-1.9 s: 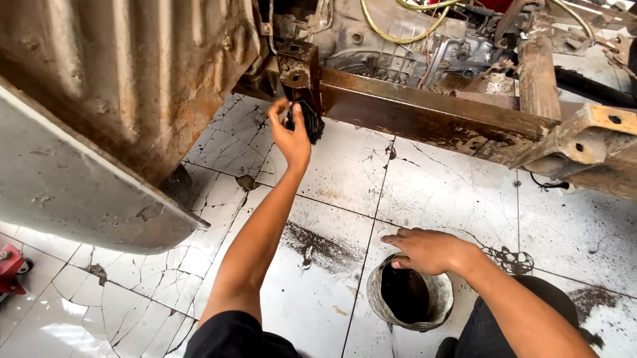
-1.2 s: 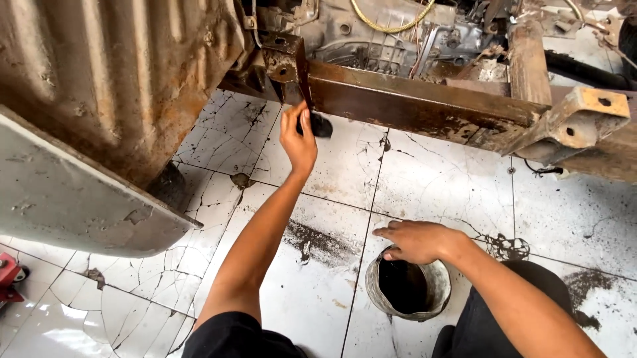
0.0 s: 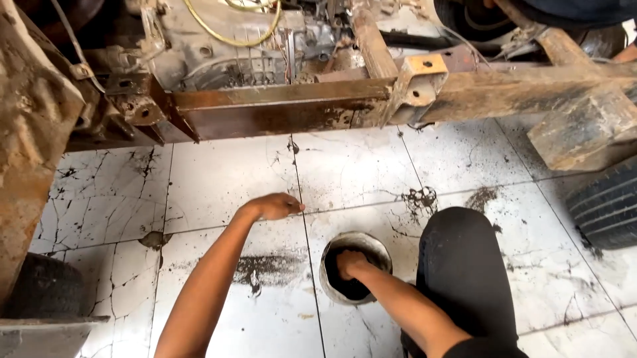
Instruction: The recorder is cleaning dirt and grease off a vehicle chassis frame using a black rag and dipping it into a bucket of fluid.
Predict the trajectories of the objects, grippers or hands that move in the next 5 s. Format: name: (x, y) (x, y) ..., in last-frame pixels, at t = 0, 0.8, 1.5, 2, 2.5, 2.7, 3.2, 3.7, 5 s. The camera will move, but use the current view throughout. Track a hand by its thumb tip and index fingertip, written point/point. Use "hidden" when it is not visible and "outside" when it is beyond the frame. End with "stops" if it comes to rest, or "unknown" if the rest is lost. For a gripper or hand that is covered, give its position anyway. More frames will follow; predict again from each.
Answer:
black rag: hidden hidden (354, 247) (355, 234) (348, 233) (348, 207) (323, 103) (338, 130) (368, 238)
left hand: (306, 208)/(299, 208) (337, 262)/(325, 260) (356, 269)/(353, 255) (357, 231)/(359, 234) (346, 224)/(347, 235) (338, 193)/(356, 205) (302, 120)/(326, 131) (284, 128)/(322, 124) (357, 257)/(360, 245)
right hand: (346, 273)/(346, 269) (367, 294)/(375, 282) (358, 263)/(362, 249) (368, 235)/(364, 226) (364, 245)/(361, 231) (344, 234)/(347, 199) (337, 115)/(319, 89) (338, 127)/(324, 113) (369, 255)/(375, 244)

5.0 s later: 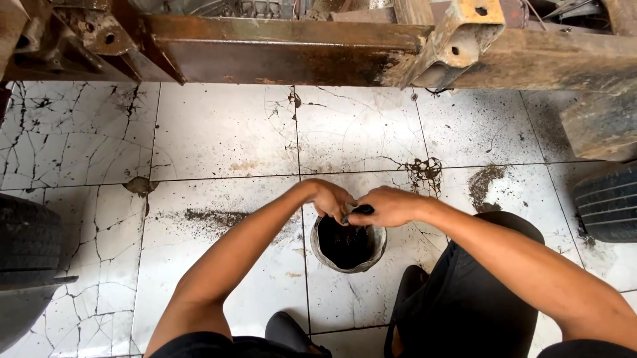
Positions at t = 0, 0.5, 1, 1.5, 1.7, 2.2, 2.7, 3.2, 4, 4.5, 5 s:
black rag: (360, 211) (349, 230) (349, 226) (349, 197) (320, 93) (194, 18) hidden hidden (368, 101) (372, 97) (382, 77)
left hand: (346, 229)/(350, 215) (350, 203)/(347, 192) (348, 202)/(344, 193) (340, 183)/(336, 180) (307, 177)/(313, 173) (276, 110)/(291, 119) (283, 112)/(293, 117) (296, 120)/(307, 135) (343, 111)/(351, 125) (381, 92)/(376, 75) (379, 94)/(399, 65)
right hand: (360, 231)/(367, 218) (333, 240)/(349, 239) (346, 224)/(362, 230) (346, 216)/(346, 192) (291, 102)/(291, 83) (215, 54)/(201, 29) (251, 56)/(235, 34) (357, 64)/(379, 18) (380, 116)/(382, 82) (389, 152)/(412, 110) (402, 182)/(403, 149)

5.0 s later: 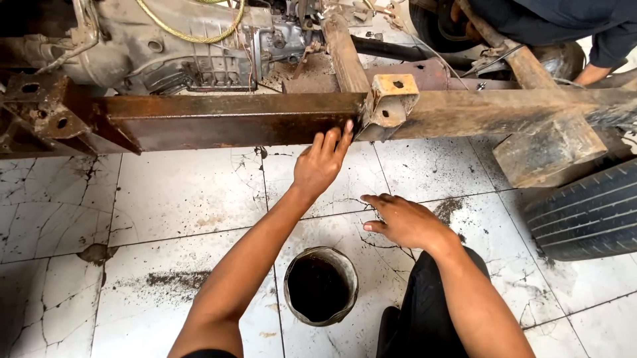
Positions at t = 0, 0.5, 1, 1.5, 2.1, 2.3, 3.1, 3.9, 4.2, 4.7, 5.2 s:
black rag: (335, 131) (357, 114) (352, 126) (359, 114) (371, 88) (371, 120) (387, 75) (351, 130) (372, 113) (343, 152) (326, 144)
left hand: (335, 145)/(348, 121) (362, 111)/(358, 96) (351, 140)/(352, 127) (348, 138)/(365, 116) (374, 106)/(369, 89) (378, 141)/(372, 119) (384, 90)/(385, 63) (353, 142)/(362, 126) (371, 127)/(373, 114) (337, 161)/(340, 156) (321, 159)/(332, 148)
right hand: (364, 226)/(363, 193) (365, 228)/(363, 199) (363, 237)/(358, 207) (360, 239)/(354, 210) (356, 243)/(349, 213) (354, 243)/(349, 214) (345, 250)/(338, 219) (362, 239)/(352, 208) (368, 243)/(358, 212) (370, 249)/(358, 217) (372, 249)/(360, 218)

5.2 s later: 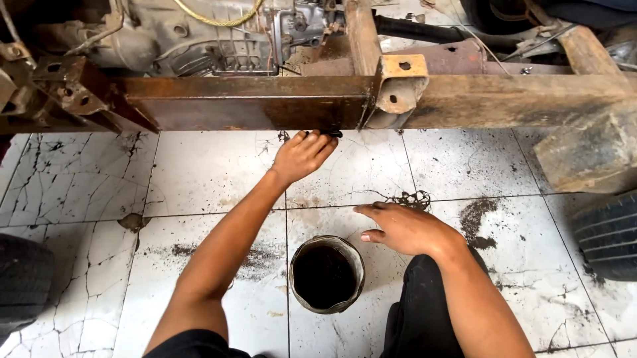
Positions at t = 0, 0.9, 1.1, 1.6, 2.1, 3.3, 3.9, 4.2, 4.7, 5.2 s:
black rag: (328, 134) (190, 137) (271, 144) (200, 134) (177, 156) (264, 171) (319, 153) (296, 119) (206, 97) (123, 74)
left hand: (323, 149)/(334, 138) (172, 135)/(167, 129) (250, 132)/(253, 128) (185, 125)/(182, 114) (159, 148)/(157, 150) (268, 156)/(264, 157) (301, 123)/(311, 135) (282, 100)/(300, 110) (208, 93)/(242, 103) (161, 141)/(170, 139)
right hand: (360, 240)/(354, 209) (340, 242)/(335, 214) (341, 241)/(338, 215) (349, 240)/(346, 217) (354, 246)/(353, 221) (328, 226)/(318, 187) (322, 139)/(319, 138) (298, 131)/(309, 106) (205, 106)/(194, 74) (137, 80)/(121, 71)

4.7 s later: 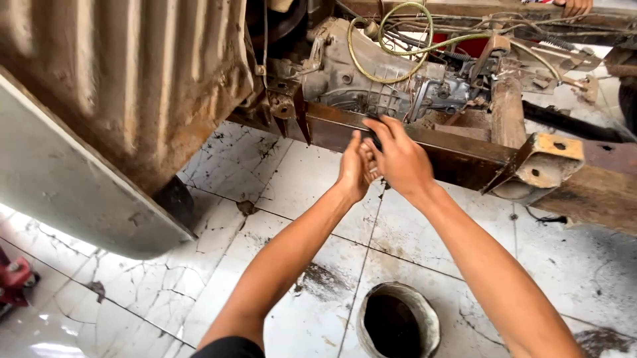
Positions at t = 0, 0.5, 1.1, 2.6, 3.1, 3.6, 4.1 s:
black rag: (374, 134) (316, 105) hidden (461, 174) (481, 152) (489, 157) (466, 188)
left hand: (366, 130)/(388, 145) (308, 157)/(314, 157) (342, 135)/(366, 139) (356, 142)/(376, 151) (360, 143)/(383, 153) (364, 143)/(386, 154) (380, 145)/(391, 153)
right hand: (370, 141)/(373, 116) (324, 111)/(315, 103) (481, 136)/(488, 125) (468, 190)/(461, 180) (469, 169)/(473, 157) (469, 168)/(473, 157) (480, 207)/(469, 197)

